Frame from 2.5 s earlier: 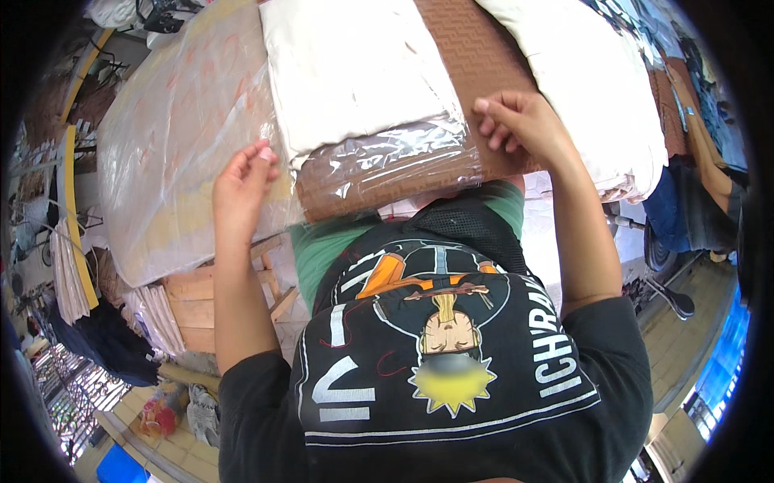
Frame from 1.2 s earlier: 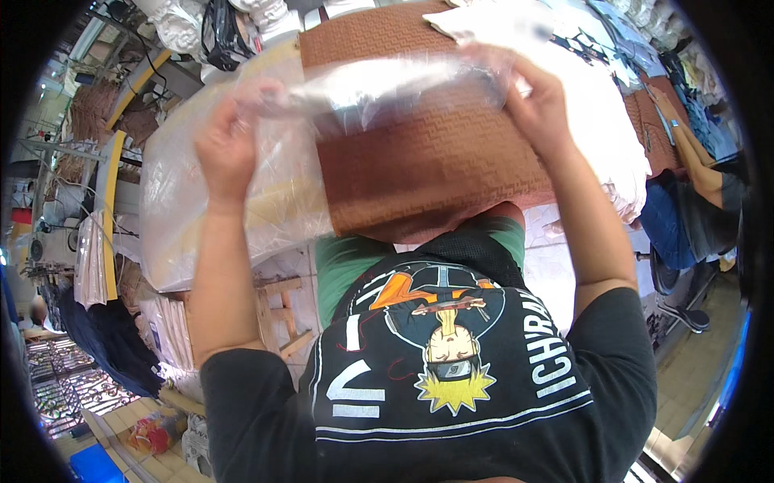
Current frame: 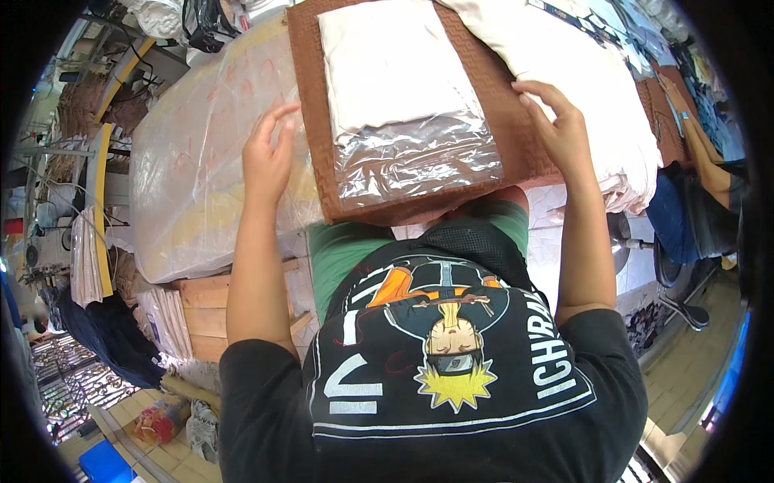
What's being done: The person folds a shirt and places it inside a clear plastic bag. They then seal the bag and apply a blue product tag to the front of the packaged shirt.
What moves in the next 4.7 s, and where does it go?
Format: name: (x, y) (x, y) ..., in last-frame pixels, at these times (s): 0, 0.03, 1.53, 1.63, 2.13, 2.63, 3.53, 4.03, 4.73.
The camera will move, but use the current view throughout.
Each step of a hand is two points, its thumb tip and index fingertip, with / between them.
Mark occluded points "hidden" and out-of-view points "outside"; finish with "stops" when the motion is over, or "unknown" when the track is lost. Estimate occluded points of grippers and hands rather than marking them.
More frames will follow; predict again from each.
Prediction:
left hand: (297, 130)/(304, 107) (299, 119)/(305, 96) (429, 177)/(417, 136) (428, 170)/(416, 129) (425, 171)/(408, 130) (419, 177)/(367, 129) (366, 127)/(342, 101) (385, 55)/(367, 31) (377, 22)/(348, 7)
right hand: (524, 105)/(517, 92) (523, 96)/(516, 82) (437, 169)/(436, 136) (438, 168)/(436, 133) (427, 147)/(435, 114) (415, 158)/(443, 119) (437, 104)/(449, 70) (382, 38)/(393, 9) (379, 19)/outside

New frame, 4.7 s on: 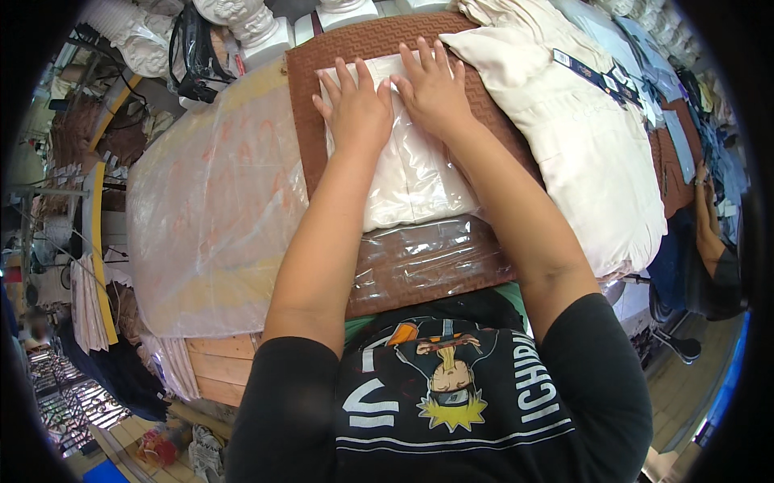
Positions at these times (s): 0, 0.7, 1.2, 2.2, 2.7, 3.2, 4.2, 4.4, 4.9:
folded cream shirt in clear plastic bag: (399, 138) (406, 156) (410, 159) (406, 165) (404, 158) stops
left hand: (389, 85)/(355, 62) (341, 174)/(358, 141) (342, 266)/(366, 238) (336, 209)/(340, 209) (330, 194)/(338, 192) (331, 186)/(341, 191) (333, 193)/(330, 190) (342, 186)/(323, 164) (453, 211)/(435, 164)
right hand: (391, 80)/(408, 45) (464, 122)/(465, 70) (500, 233)/(494, 189) (483, 181)/(483, 179) (480, 168)/(475, 172) (483, 164)/(482, 167) (484, 164)/(488, 165) (487, 164)/(490, 165) (488, 167)/(494, 168)

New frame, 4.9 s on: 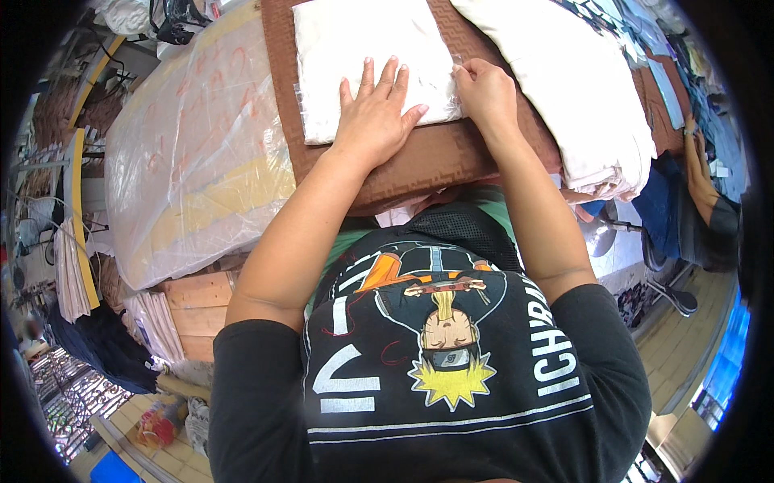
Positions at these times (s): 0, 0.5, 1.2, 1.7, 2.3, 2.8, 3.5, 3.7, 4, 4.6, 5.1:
folded cream shirt in clear plastic bag: (373, 64) (371, 64) (376, 57) (371, 61) (382, 57) (387, 56) outside (386, 74) (339, 52) (339, 52) (373, 90)
left hand: (422, 107)/(402, 67) (411, 109)/(402, 69) (355, 81)/(328, 43) (356, 102)/(327, 69) (323, 121)/(307, 126) (336, 111)/(325, 113) outside (265, 5)/(274, 14) unknown
right hand: (458, 69)/(464, 73) (391, 100)/(405, 62) (432, 71)/(455, 33) (408, 108)/(417, 62) (341, 154)/(331, 112) (375, 118)/(346, 99) outside outside (587, 290)/(519, 258) (619, 443)/(582, 443) (374, 188)/(341, 135)

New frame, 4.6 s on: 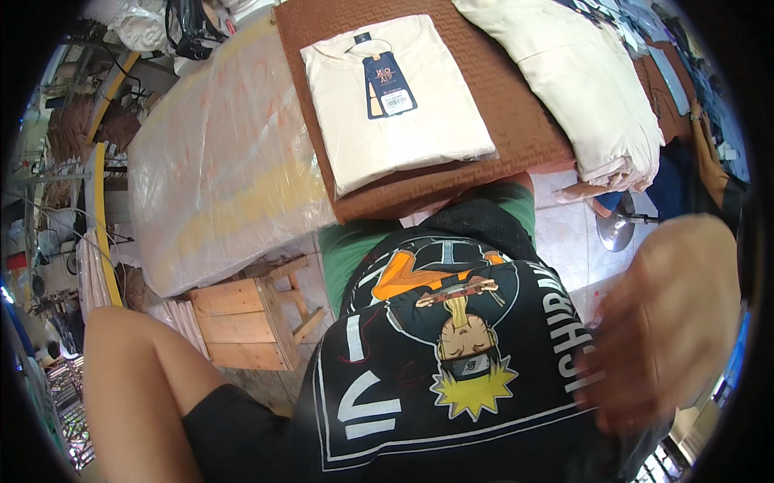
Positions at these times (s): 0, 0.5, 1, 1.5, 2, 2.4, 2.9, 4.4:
folded cream shirt in clear plastic bag: (392, 100) (393, 98) (391, 98) (392, 118) (403, 133) (406, 135) stops
left hand: outside (475, 473)/(528, 425) (458, 403)/(504, 347) (331, 29)/(333, 28) (360, 52)/(349, 53) (361, 55)/(352, 56) (335, 70)/(339, 58) (322, 63)/(328, 56)
right hand: (645, 405)/(610, 408) (399, 190)/(365, 141) (401, 143)/(384, 103) (422, 19)/(419, 11) (393, 69)/(388, 73) (390, 75)/(388, 76) (387, 50)/(382, 39) (360, 60)/(361, 55)

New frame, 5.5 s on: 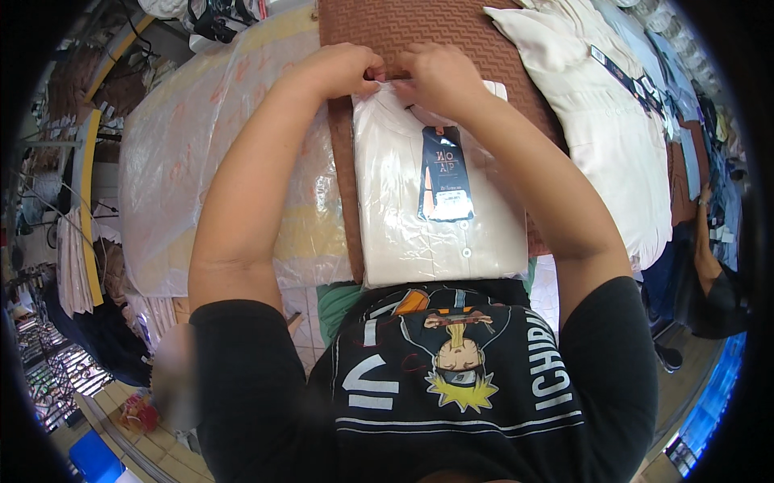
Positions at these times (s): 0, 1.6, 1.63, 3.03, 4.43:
left hand: (370, 86)/(373, 76) (384, 79)/(384, 70) (388, 78)/(387, 69) (414, 197)/(402, 172) (374, 109)/(366, 85)
right hand: (403, 81)/(404, 72) (494, 102)/(494, 87) (497, 96)/(497, 82) (498, 201)/(470, 195) (515, 116)/(520, 110)

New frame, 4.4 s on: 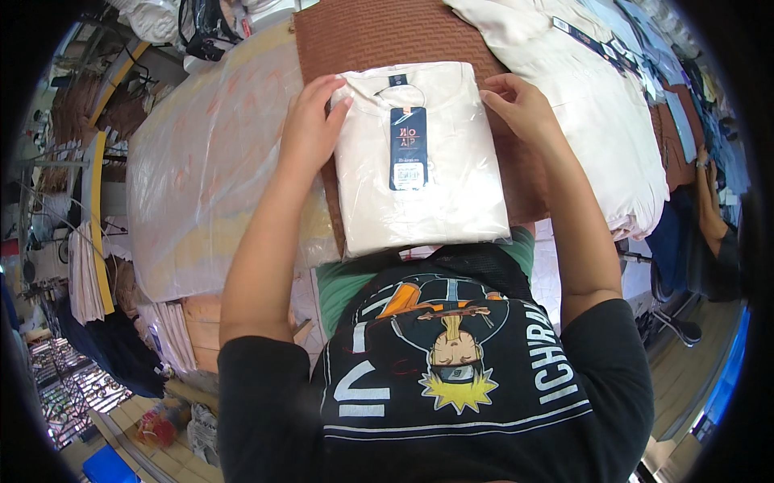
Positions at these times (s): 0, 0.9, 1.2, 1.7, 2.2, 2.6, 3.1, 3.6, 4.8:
folded cream shirt in clear plastic bag: (417, 156) (403, 162) (408, 158) (407, 159) (420, 152) (413, 152) (414, 157) (412, 160) (418, 156)
left hand: (349, 102)/(341, 83) (380, 103)/(367, 75) (384, 102)/(369, 73) (383, 104)/(370, 74) (421, 152)/(394, 113) (426, 173)/(404, 131) (408, 114)/(381, 86) (413, 128)/(387, 98) (333, 124)/(325, 125)
right hand: (484, 92)/(490, 88) (390, 107)/(402, 72) (395, 105)/(408, 71) unknown

